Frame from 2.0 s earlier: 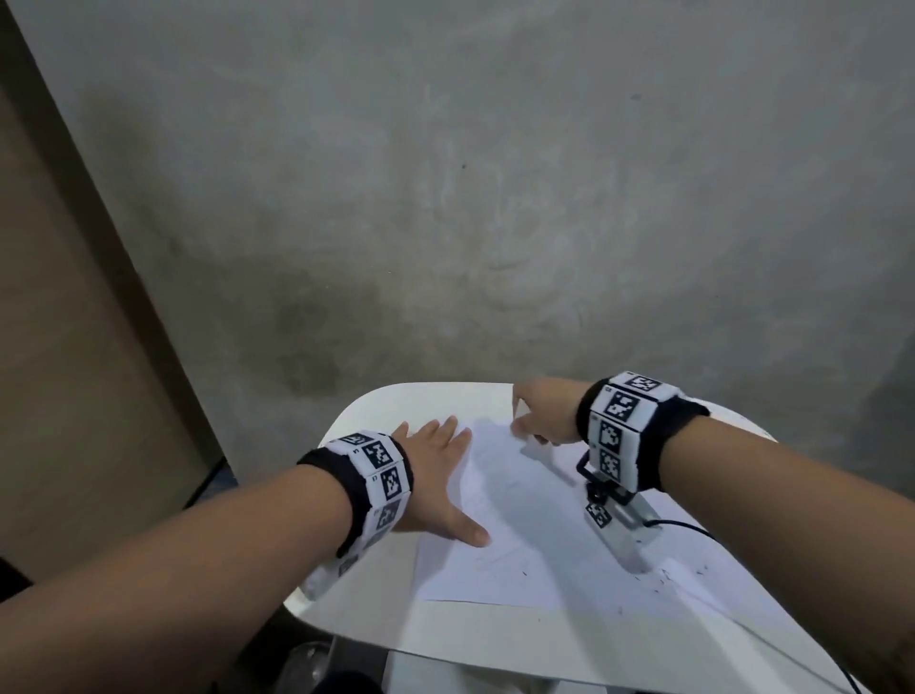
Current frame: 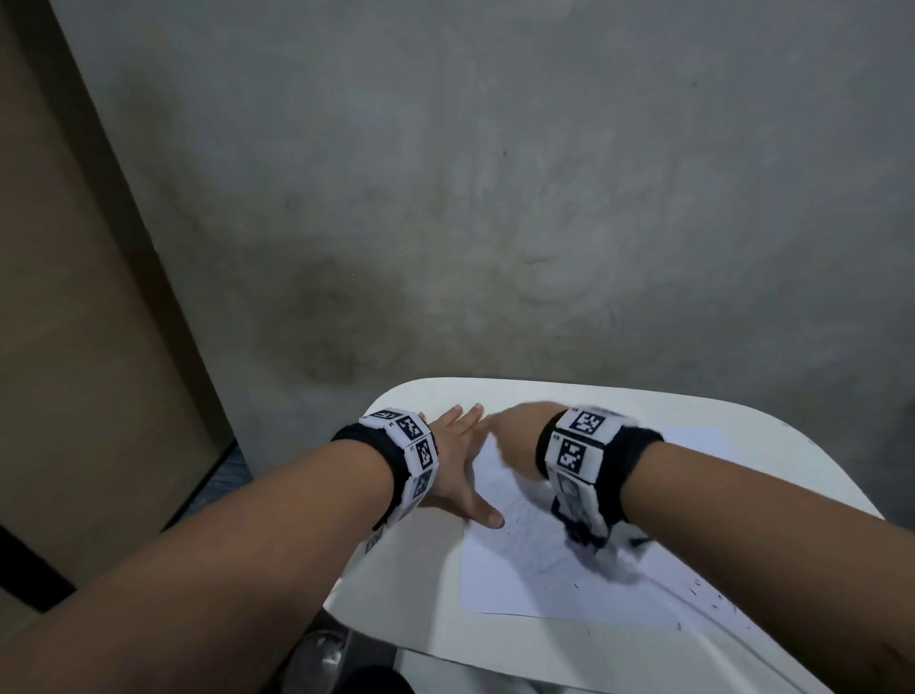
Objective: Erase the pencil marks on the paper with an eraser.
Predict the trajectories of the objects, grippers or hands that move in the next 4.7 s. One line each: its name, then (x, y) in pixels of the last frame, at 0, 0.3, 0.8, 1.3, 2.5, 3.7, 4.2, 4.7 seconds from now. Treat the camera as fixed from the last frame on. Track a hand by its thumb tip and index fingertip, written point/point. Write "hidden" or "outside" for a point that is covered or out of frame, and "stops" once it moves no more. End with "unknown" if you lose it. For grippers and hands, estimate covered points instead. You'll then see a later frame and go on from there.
right hand: (516, 452)/(512, 439) (519, 454)/(516, 442) (550, 464)/(550, 440) (525, 471)/(525, 459) (520, 441)/(520, 427) (531, 463)/(520, 445) (544, 455)/(543, 441) (537, 476)/(540, 463)

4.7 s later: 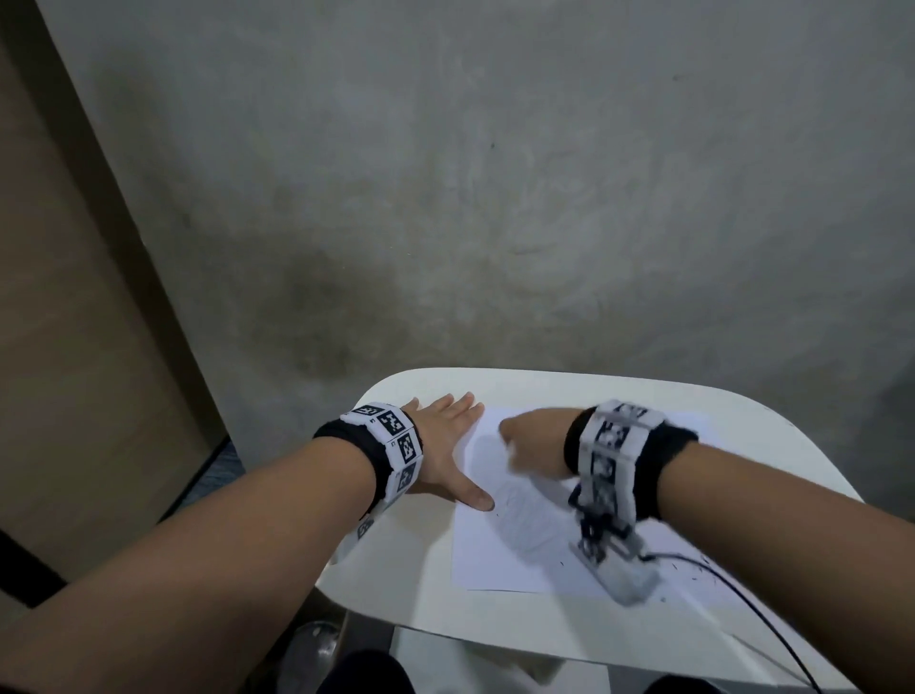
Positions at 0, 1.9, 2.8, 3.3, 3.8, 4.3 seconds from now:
left hand: (486, 504)/(481, 402) (485, 508)/(480, 403) (484, 505)/(480, 402) (485, 506)/(480, 402) (486, 506)/(481, 402) (544, 519)/(520, 424)
right hand: (526, 461)/(529, 449) (525, 465)/(525, 464) (525, 488)/(519, 471) (557, 460)/(552, 455) (567, 453)/(577, 456) (616, 446)/(626, 461)

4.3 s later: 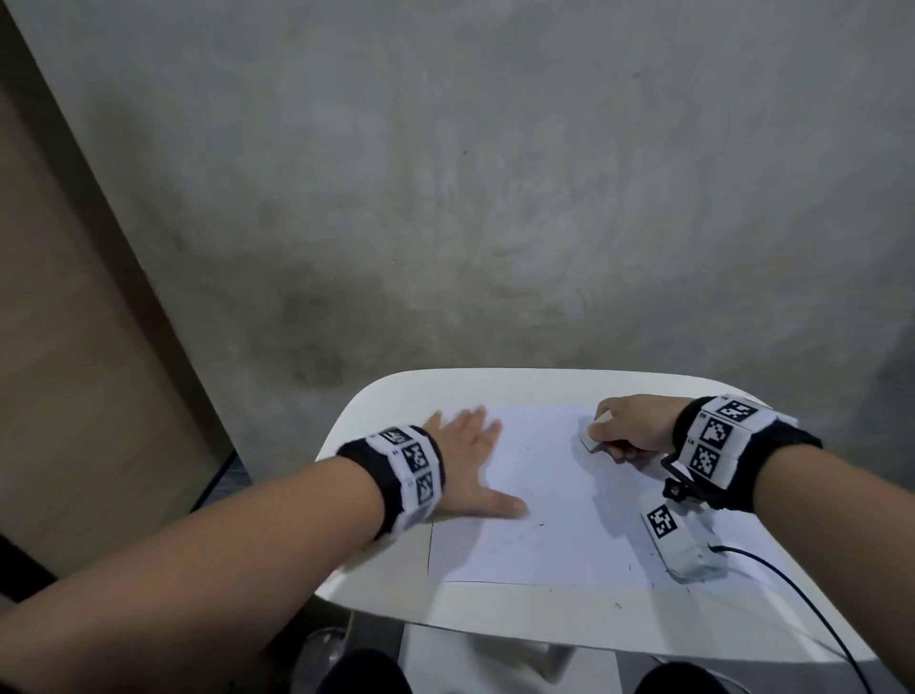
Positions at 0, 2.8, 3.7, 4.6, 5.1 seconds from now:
small white eraser: (595, 434) hidden hidden (517, 467) (518, 466)
left hand: (523, 510)/(501, 421) (456, 549)/(470, 428) (453, 551)/(467, 425) (476, 547)/(501, 427) (481, 544)/(504, 425)
right hand: (595, 438)/(606, 451) (489, 491)/(490, 479) (530, 462)/(536, 461) (517, 468)/(528, 461) (521, 466)/(524, 454)

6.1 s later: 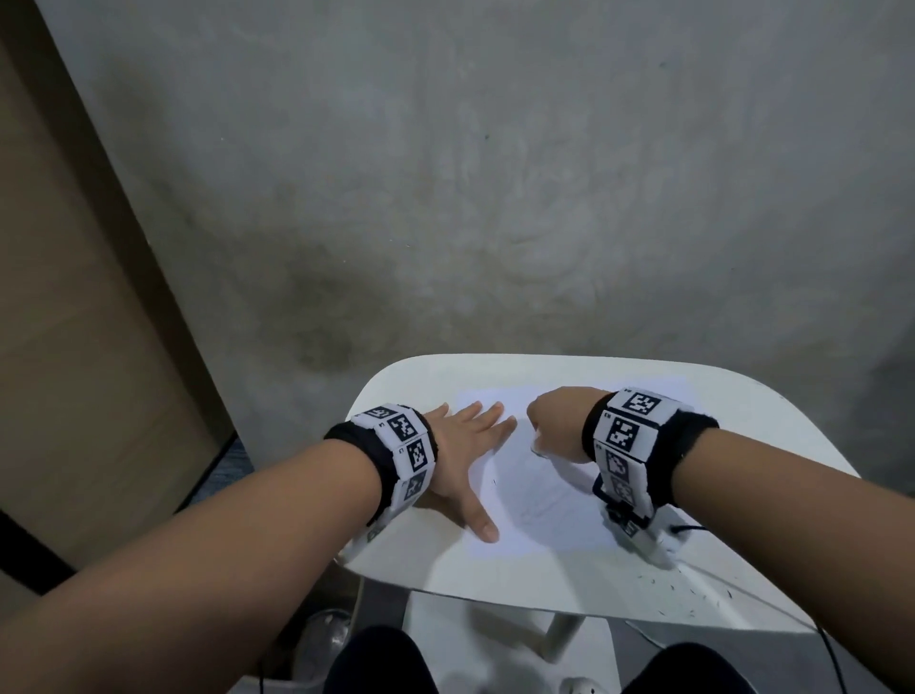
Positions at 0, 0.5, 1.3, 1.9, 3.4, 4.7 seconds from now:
left hand: (488, 532)/(514, 413) (484, 534)/(515, 412) (485, 538)/(517, 413) (484, 537)/(515, 412) (487, 534)/(515, 411) (501, 517)/(510, 406)
right hand: (541, 440)/(550, 439) (495, 493)/(484, 468) (511, 470)/(507, 448) (514, 465)/(514, 451) (533, 467)/(536, 450) (526, 441)/(520, 438)

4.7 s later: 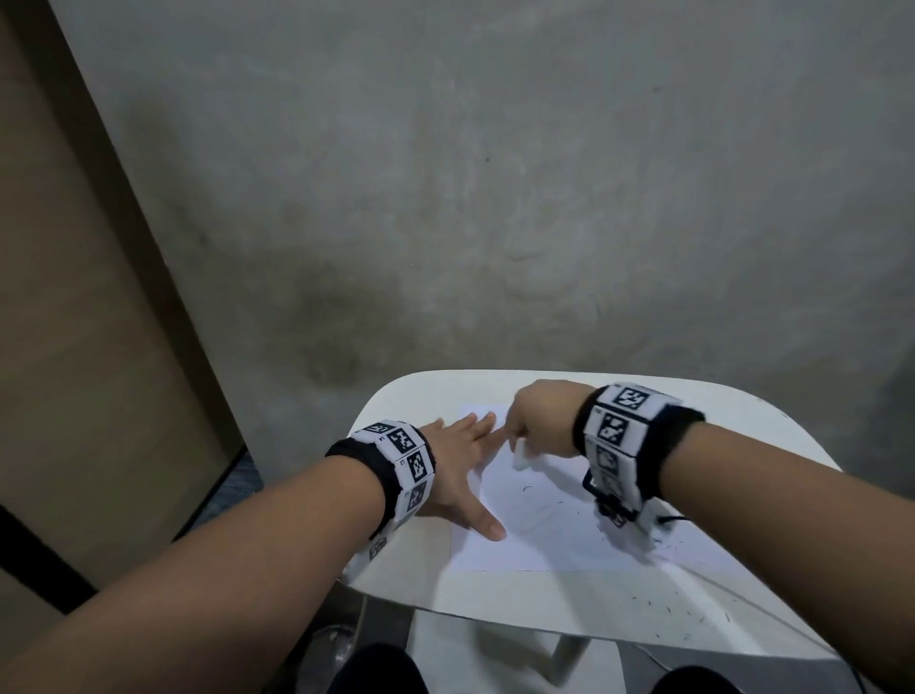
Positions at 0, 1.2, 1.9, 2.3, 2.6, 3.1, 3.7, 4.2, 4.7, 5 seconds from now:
small white eraser: (520, 451) (571, 489) (538, 486) (577, 519) (534, 506) (549, 523) (572, 540) (553, 540) (548, 547) (514, 529)
right hand: (523, 458)/(519, 455) (574, 490)/(563, 490) (549, 497)/(536, 493) (586, 529)/(573, 524) (540, 506)/(526, 506) (553, 528)/(539, 528) (581, 550)/(571, 550) (561, 549)/(550, 548) (554, 556)/(541, 551) (521, 539)/(502, 539)

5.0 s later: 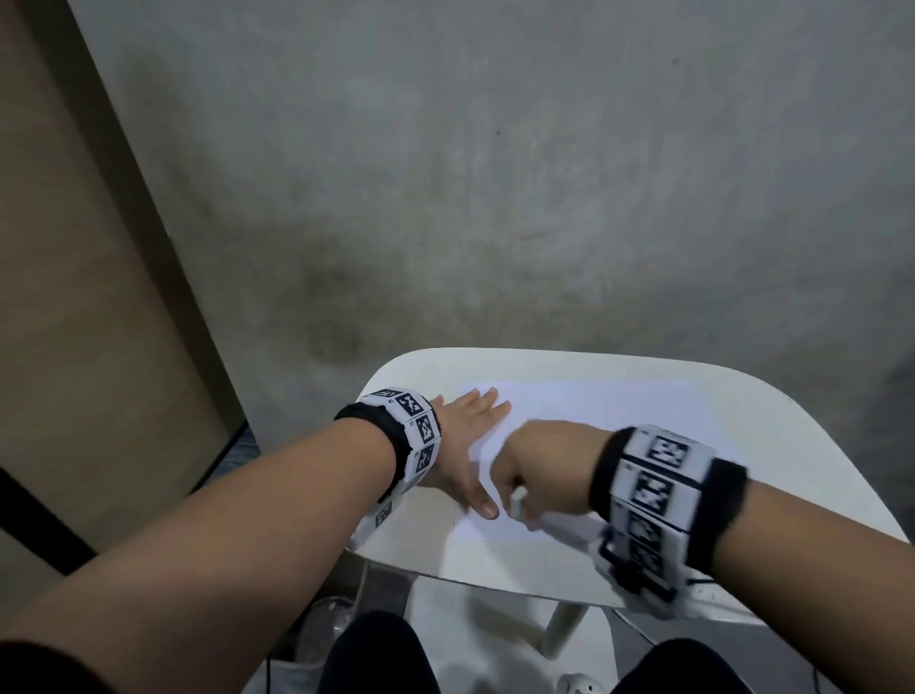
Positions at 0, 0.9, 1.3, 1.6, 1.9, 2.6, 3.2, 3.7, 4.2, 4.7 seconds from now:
small white eraser: (518, 501) (535, 491) (523, 458) (568, 479) (563, 482) (516, 464) (639, 418) (668, 436) stops
left hand: (486, 514)/(507, 401) (490, 514)/(507, 402) (491, 515)/(512, 401) (489, 513)/(506, 399) (489, 513)/(508, 399) (492, 513)/(506, 410) (489, 513)/(508, 399) (604, 539)/(582, 439) (567, 458)/(519, 387) (556, 446)/(511, 377)
right hand: (524, 510)/(505, 510) (539, 505)/(525, 503) (528, 471)/(520, 469) (576, 495)/(568, 490) (570, 495)/(560, 489) (528, 482)/(521, 480) (637, 422)/(637, 426) (664, 432)/(674, 442) stops

